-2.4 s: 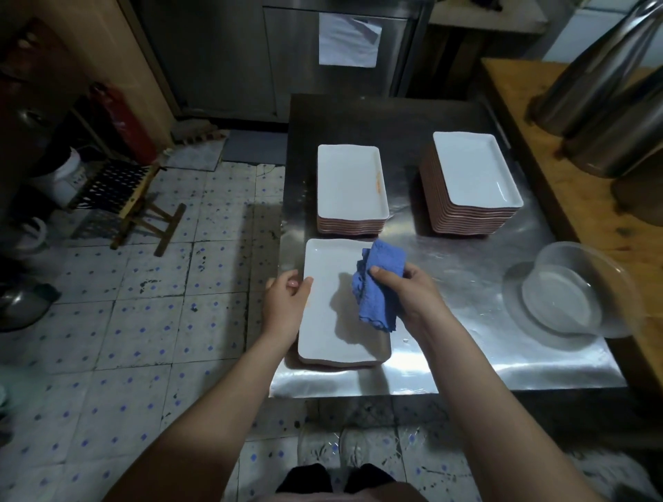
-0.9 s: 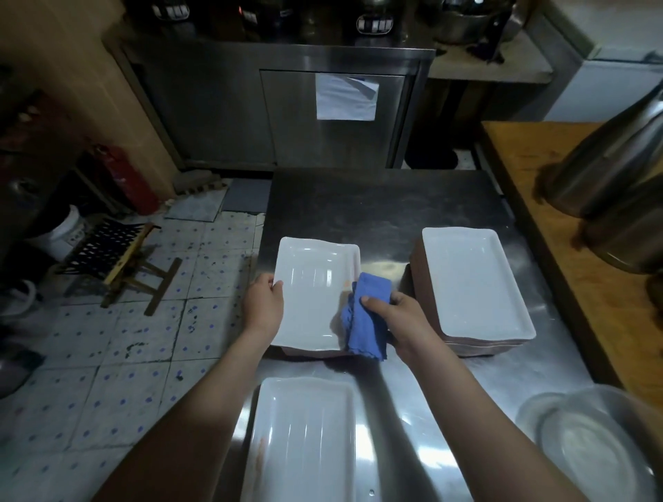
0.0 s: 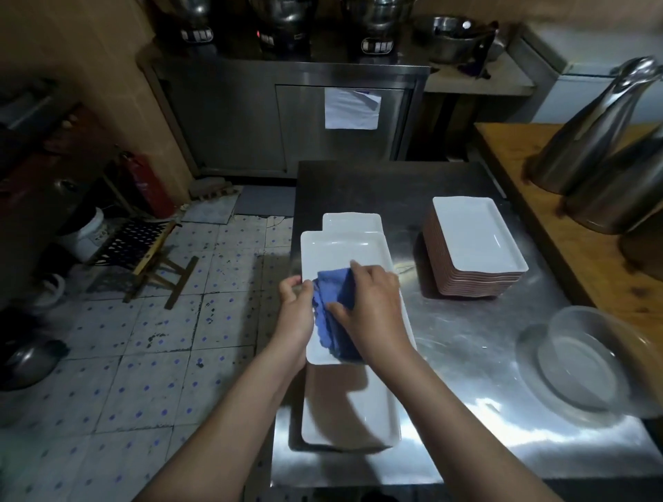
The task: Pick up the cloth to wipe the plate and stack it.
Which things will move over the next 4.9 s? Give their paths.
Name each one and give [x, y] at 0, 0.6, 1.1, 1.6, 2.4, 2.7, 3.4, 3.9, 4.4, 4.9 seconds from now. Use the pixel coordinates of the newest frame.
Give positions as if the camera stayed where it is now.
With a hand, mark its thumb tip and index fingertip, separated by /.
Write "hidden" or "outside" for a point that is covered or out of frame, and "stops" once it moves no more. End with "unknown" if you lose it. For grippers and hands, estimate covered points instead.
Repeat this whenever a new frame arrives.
blue cloth: [335, 308] [347, 298] [362, 265] [374, 259] [377, 253] [330, 296] [364, 311] [376, 310] [385, 314] [370, 317]
white rectangular plate: [354, 293] [358, 316] [351, 303] [365, 311] [367, 308] [347, 311] [354, 336] [365, 333] [373, 322] [372, 321]
left hand: [307, 279]/[305, 274] [310, 287]/[325, 277] [301, 276]/[318, 269] [315, 284]/[336, 277] [313, 280]/[337, 288] [298, 287]/[317, 282] [292, 311]/[315, 306] [307, 309]/[332, 316] [319, 304]/[345, 307] [321, 305]/[340, 300]
right hand: [332, 296]/[348, 263] [351, 291]/[359, 251] [373, 262]/[375, 225] [381, 264]/[391, 230] [383, 261]/[392, 226] [330, 312]/[331, 270] [380, 310]/[380, 272] [389, 316]/[388, 276] [390, 330]/[395, 285] [377, 326]/[376, 292]

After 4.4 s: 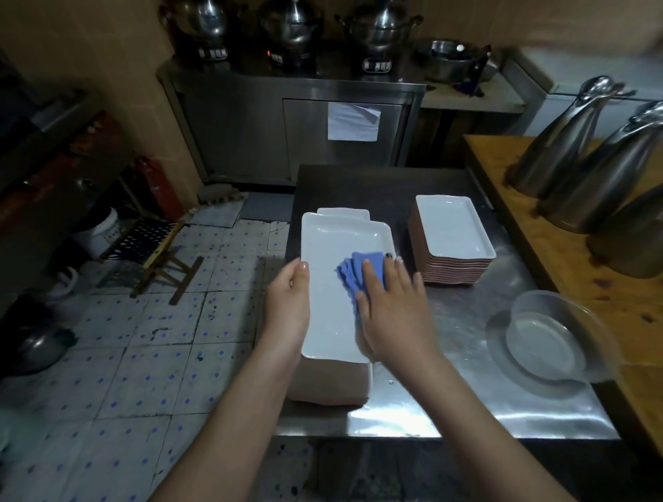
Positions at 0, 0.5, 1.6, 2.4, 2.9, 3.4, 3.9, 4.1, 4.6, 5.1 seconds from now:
blue cloth: [357, 275] [345, 279] [359, 317] [357, 320] [364, 275] [370, 244] [376, 246] [380, 245] [338, 244] [307, 288]
white rectangular plate: [348, 285] [349, 287] [333, 335] [339, 346] [331, 371] stops
white rectangular plate: [343, 212] [343, 212] [343, 212] [343, 212] [343, 212] [343, 212] [341, 205] [334, 197] [333, 209] [312, 254]
left hand: [301, 261]/[322, 264] [303, 264]/[320, 262] [298, 308]/[300, 315] [302, 325]/[297, 320] [295, 257]/[291, 249] [324, 234]/[313, 231] [309, 229]/[310, 230] [304, 221]/[304, 222] [309, 226]/[305, 226] [291, 252]/[306, 254]
right hand: [360, 287]/[367, 253] [350, 284]/[351, 260] [359, 298]/[363, 294] [354, 298]/[359, 301] [369, 250]/[375, 253] [367, 231]/[371, 231] [374, 233]/[377, 230] [377, 230]/[379, 228] [334, 228]/[336, 220] [307, 278]/[310, 242]

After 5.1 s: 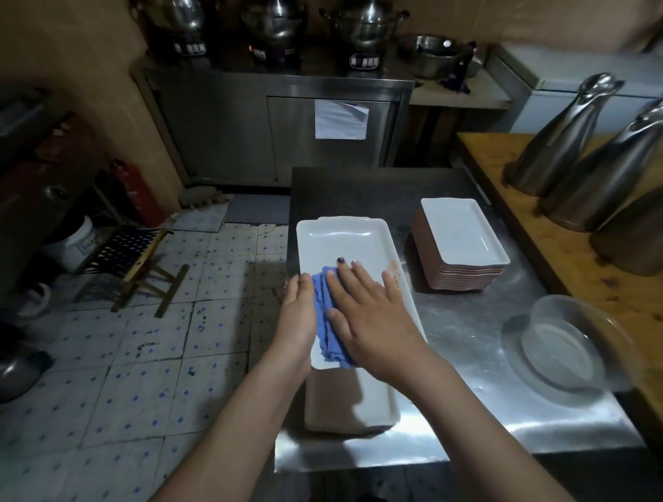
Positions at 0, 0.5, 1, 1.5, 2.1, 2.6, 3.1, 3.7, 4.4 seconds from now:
blue cloth: [328, 314] [359, 326] [390, 256] [394, 248] [381, 286] [391, 267] [396, 255] [387, 277] [393, 277]
white rectangular plate: [354, 290] [357, 305] [397, 295] [410, 290] [394, 265] [390, 266] [394, 273] [396, 284] [391, 305]
left hand: [306, 272]/[323, 274] [303, 273]/[316, 271] [345, 272]/[347, 265] [373, 269]/[372, 267] [347, 246]/[353, 248] [344, 244]/[359, 246] [346, 253]/[365, 257] [351, 263]/[371, 265] [344, 277]/[368, 286]
right hand: [328, 303]/[327, 260] [362, 318]/[364, 273] [395, 250]/[395, 215] [400, 241]/[393, 209] [391, 297]/[381, 256] [395, 280]/[393, 239] [399, 275]/[396, 239] [391, 298]/[384, 262] [406, 268]/[399, 243]

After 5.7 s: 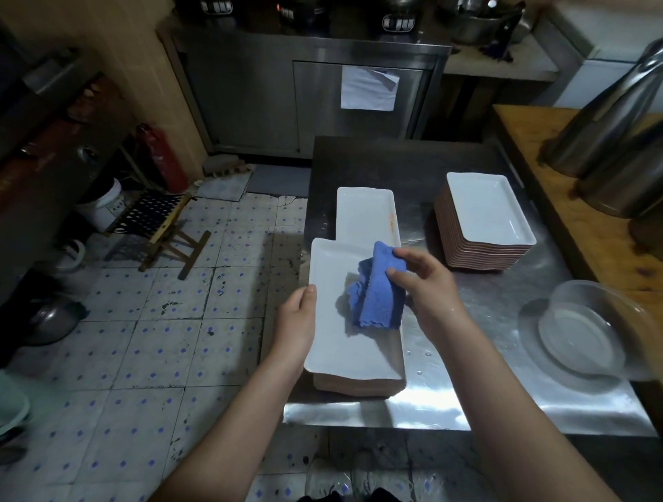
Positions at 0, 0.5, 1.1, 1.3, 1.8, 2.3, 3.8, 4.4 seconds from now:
blue cloth: [377, 289] [386, 302] [381, 306] [389, 290] [396, 231] [396, 228] [349, 249] [346, 235]
white rectangular plate: [354, 308] [359, 323] [364, 327] [356, 355] stops
white rectangular plate: [367, 216] [367, 216] [367, 216] [367, 216] [367, 216] [367, 216] [381, 232] [366, 269]
left hand: [309, 282]/[324, 288] [323, 306]/[321, 325] [329, 311]/[319, 297] [325, 290]/[315, 278] [336, 210]/[330, 199] [341, 222]/[332, 216] [328, 211]/[349, 217] [317, 231]/[339, 239]
right hand: [385, 270]/[391, 253] [388, 287]/[391, 286] [384, 289]/[388, 287] [395, 270]/[399, 265] [403, 208]/[404, 209] [400, 210]/[401, 213] [342, 250]/[346, 209] [338, 268]/[330, 226]

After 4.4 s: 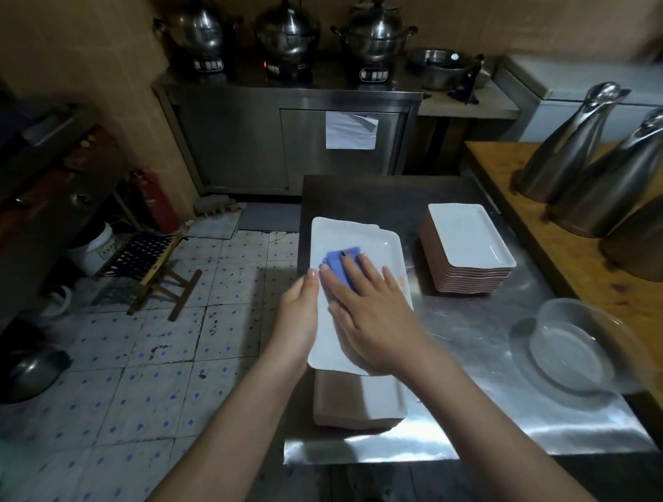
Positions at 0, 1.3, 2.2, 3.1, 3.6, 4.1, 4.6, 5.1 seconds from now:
blue cloth: [339, 267] [324, 272] [343, 250] [346, 276] [370, 286] [374, 311] [368, 321] [386, 325]
white rectangular plate: [359, 297] [353, 267] [366, 284] [357, 287] [364, 302] [359, 313] [351, 319] [350, 337]
left hand: [311, 264]/[332, 271] [307, 248]/[327, 255] [321, 261]/[340, 270] [315, 269]/[335, 280] [323, 279]/[343, 292] [318, 289]/[337, 300] [308, 295]/[327, 301] [311, 318]/[324, 319]
right hand: [333, 298]/[323, 259] [317, 290]/[311, 263] [347, 264]/[344, 236] [356, 287]/[350, 268] [386, 286]/[375, 296] [383, 285]/[382, 282] [367, 293]/[372, 296] [381, 297]/[391, 303]

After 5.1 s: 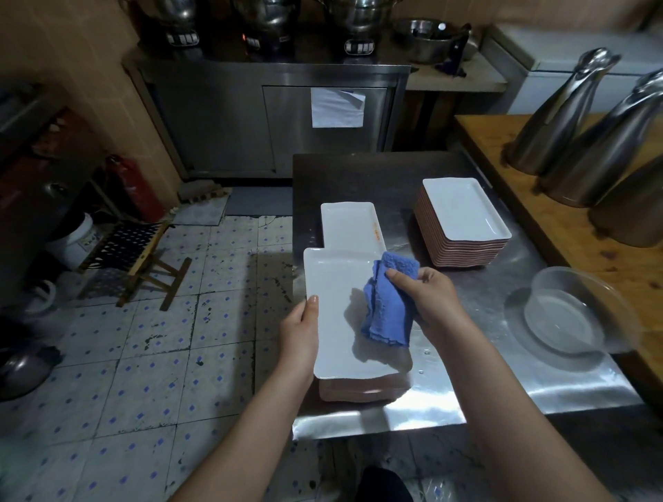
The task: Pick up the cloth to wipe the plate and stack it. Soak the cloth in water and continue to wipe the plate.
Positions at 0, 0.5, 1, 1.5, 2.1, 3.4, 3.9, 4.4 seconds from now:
blue cloth: [390, 300] [396, 310] [389, 318] [419, 318] [557, 291] [604, 307] [603, 295] [600, 277]
white rectangular plate: [355, 313] [359, 326] stops
left hand: [313, 297]/[326, 297] [326, 312]/[333, 322] [329, 321]/[324, 317] [327, 297]/[317, 290] [467, 221]/[461, 213] [561, 214]/[556, 205] [554, 221]/[549, 207] [549, 221]/[551, 209]
right hand: [383, 273]/[394, 278] [388, 285]/[395, 289] [382, 296]/[388, 295] [409, 295]/[407, 289] [547, 268]/[537, 257] [598, 244]/[610, 269] [581, 257]/[592, 263] [602, 263]/[594, 253]

